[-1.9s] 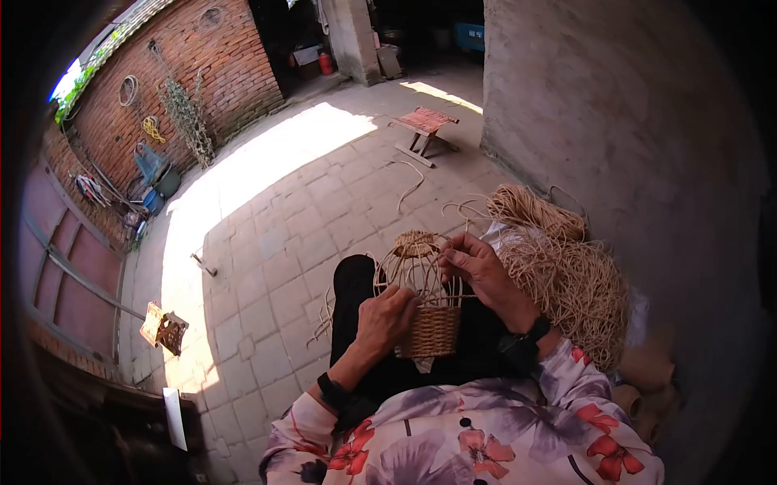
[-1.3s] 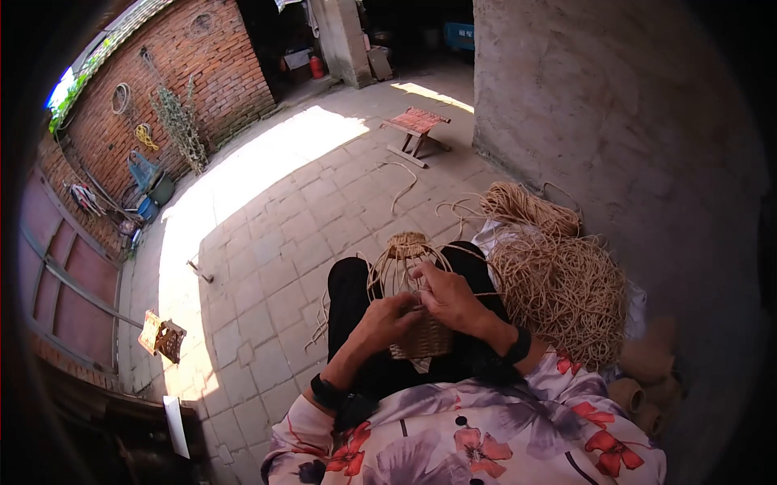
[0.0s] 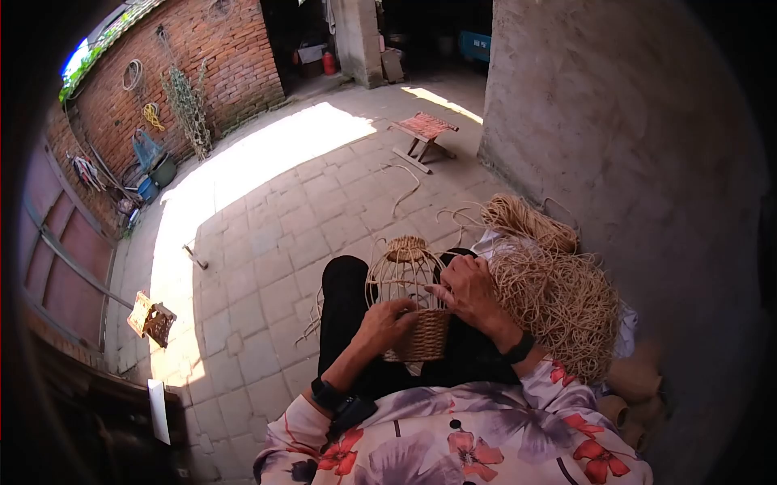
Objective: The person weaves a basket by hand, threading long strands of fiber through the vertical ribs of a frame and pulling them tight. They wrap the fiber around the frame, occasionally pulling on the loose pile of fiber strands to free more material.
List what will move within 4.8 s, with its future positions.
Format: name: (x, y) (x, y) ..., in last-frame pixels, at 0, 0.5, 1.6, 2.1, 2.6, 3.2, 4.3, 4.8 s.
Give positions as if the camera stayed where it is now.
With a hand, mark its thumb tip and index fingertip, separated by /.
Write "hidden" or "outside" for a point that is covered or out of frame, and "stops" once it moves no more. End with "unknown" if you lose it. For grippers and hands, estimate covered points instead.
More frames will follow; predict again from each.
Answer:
long fiber strand: (452, 255) (476, 286) (490, 277) (468, 295) (480, 290) (460, 252) (485, 285) (459, 256)
left hand: (415, 315)/(412, 311) (413, 315)/(413, 310) (427, 327)/(425, 320) (419, 322)/(418, 317) (412, 317)/(412, 312) (399, 318)/(401, 317) (434, 308)/(433, 303) (412, 309)/(410, 301)
right hand: (435, 287)/(447, 283) (486, 289)/(495, 273) (541, 299)/(546, 308) (463, 305)/(470, 309) (514, 289)/(518, 279) (589, 345)/(593, 345) (478, 286)/(471, 290) (420, 285)/(422, 274)

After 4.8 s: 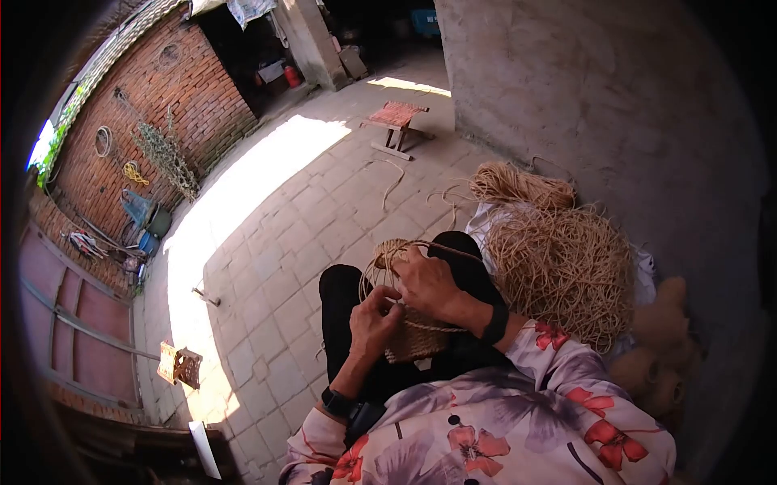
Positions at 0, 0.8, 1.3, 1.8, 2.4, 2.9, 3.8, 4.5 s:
long fiber strand: (435, 245) (456, 256) (441, 230) (460, 275) (435, 241) (431, 273) (423, 275) (464, 273)
left hand: (397, 309)/(394, 301) (411, 302)/(417, 288) (389, 305)/(386, 297) (390, 298)/(389, 287) (405, 302)/(403, 288) (388, 304)/(386, 296) (372, 302)/(364, 300) (368, 308)/(362, 305)
right hand: (400, 283)/(400, 271) (464, 269)/(463, 269) (411, 272)/(411, 266) (468, 284)/(470, 284) (426, 262)/(427, 256) (440, 281)/(433, 269) (432, 289)/(436, 284) (474, 275)/(481, 274)

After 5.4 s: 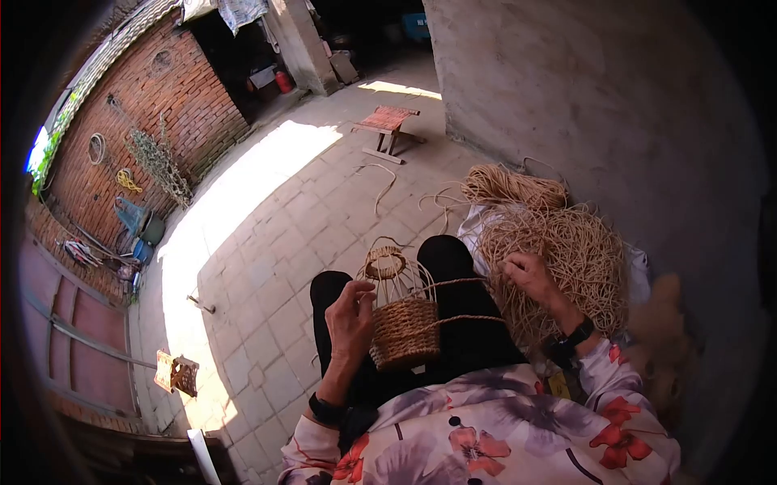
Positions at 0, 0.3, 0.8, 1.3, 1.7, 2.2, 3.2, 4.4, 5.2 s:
long fiber strand: (471, 280) (438, 275) (414, 255) (421, 236) (454, 284) (405, 251) (472, 284) (450, 252) (418, 261)
left hand: (368, 297)/(369, 288) (401, 297)/(405, 286) (382, 309)/(383, 305) (385, 312)/(387, 305) (394, 314)/(394, 312) (398, 302)/(378, 318) (374, 301)/(373, 297) (389, 302)/(387, 295) (386, 295)/(378, 281)
right hand: (502, 269)/(503, 272) (447, 279)/(436, 289) (412, 260)/(407, 262) (388, 286)/(387, 270) (457, 281)/(453, 289) (409, 261)/(407, 263) (514, 256)/(518, 255) (438, 262)/(431, 269) (428, 276)/(424, 268)

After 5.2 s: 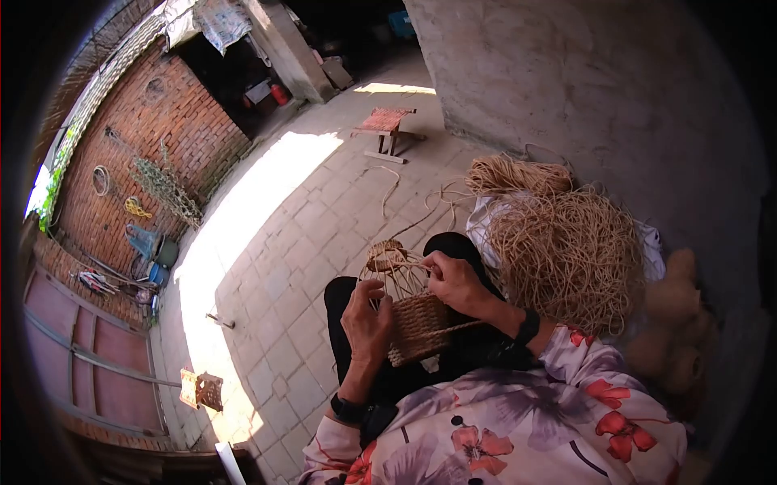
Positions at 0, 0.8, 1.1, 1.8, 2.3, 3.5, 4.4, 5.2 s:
partly woven basket: (406, 304) (408, 302) (405, 303) (406, 301) (410, 305) (409, 305) (400, 270) (395, 304)
long fiber strand: (419, 263) (404, 259) (414, 261) (484, 286) (452, 264) (436, 260) (449, 235) (459, 277)
short fiber strand: (455, 329) (455, 329) (455, 329) (455, 329) (455, 329) (455, 329) (453, 349) (409, 342)
left hand: (388, 300)/(380, 286) (387, 301)/(383, 293) (383, 301)/(380, 297) (406, 295)/(408, 282) (398, 304)/(397, 304) (393, 303)/(384, 304) (368, 267)/(370, 261) (385, 318)/(385, 307)
right hand: (429, 277)/(426, 269) (408, 271)/(409, 263) (415, 276)/(415, 266) (536, 245)/(524, 260) (443, 271)/(430, 282) (447, 273)/(437, 268) (476, 343)/(471, 341) (422, 322)/(419, 317)

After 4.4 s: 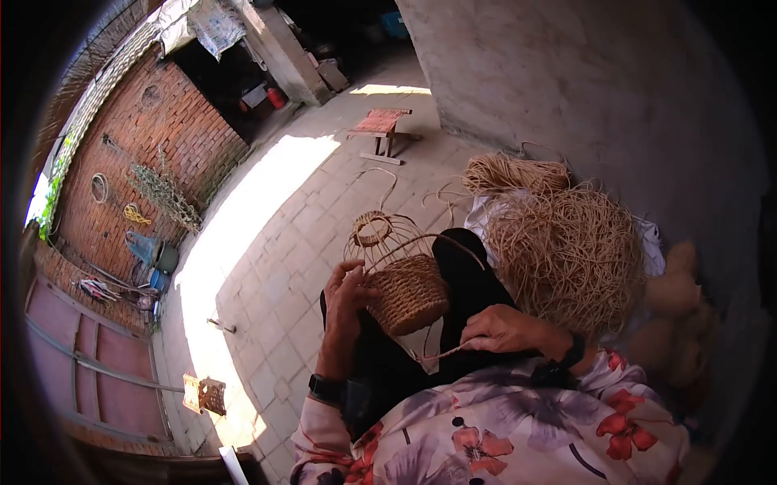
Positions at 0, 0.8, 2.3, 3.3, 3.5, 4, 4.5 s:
partly woven basket: (395, 274) (394, 306) (396, 300) (401, 306) stops
long fiber strand: (443, 238) (454, 279) (434, 256) (417, 286) (442, 242) (444, 281) (434, 255)
short fiber strand: (447, 353) (389, 352) (440, 324) stops
left hand: (362, 272)/(365, 265) (381, 321)/(381, 311) (403, 305)/(405, 291) (381, 314)/(380, 308) (380, 314)/(380, 309) (380, 313)/(380, 305) (403, 307)/(406, 295)
right hand: (472, 345)/(468, 343) (417, 325)/(414, 320) (444, 268)/(447, 270) (423, 293)/(424, 288) (459, 273)/(463, 272) (449, 286)/(458, 283) (440, 267)/(443, 267)

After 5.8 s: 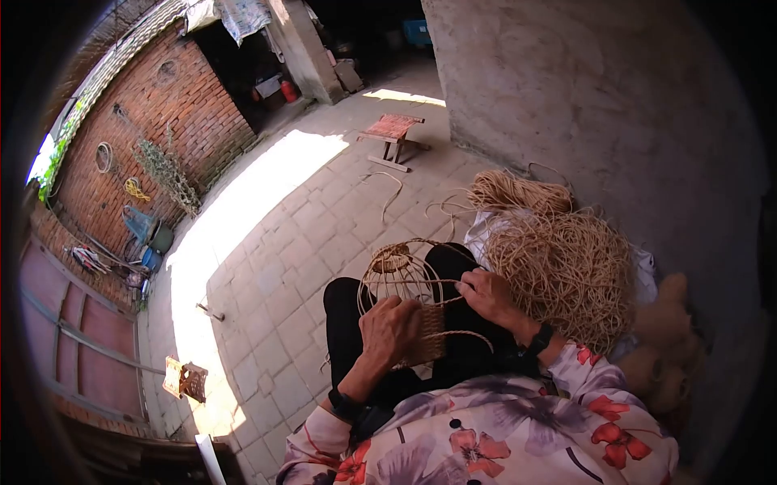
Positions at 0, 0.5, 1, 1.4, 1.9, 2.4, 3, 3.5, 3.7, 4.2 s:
long fiber strand: (449, 281) (467, 281) (471, 291) (431, 298) (327, 317) (472, 290) (486, 283) (443, 302) (476, 275) (446, 291)
left hand: (416, 314)/(415, 310) (413, 314)/(412, 309) (370, 261)/(368, 259) (370, 258)/(366, 255) (256, 311)/(256, 318) (314, 313)/(316, 313) (355, 313)/(357, 309) (389, 305)/(388, 295) (405, 305)/(406, 290) (421, 317)/(429, 299)
right hand: (456, 286)/(465, 286) (480, 288)/(485, 284) (506, 292)/(512, 289) (438, 304)/(446, 295) (532, 276)/(533, 269) (533, 275)/(537, 273) (537, 270)/(542, 270) (455, 301)/(455, 296) (513, 263)/(515, 260) (455, 285)/(456, 281)

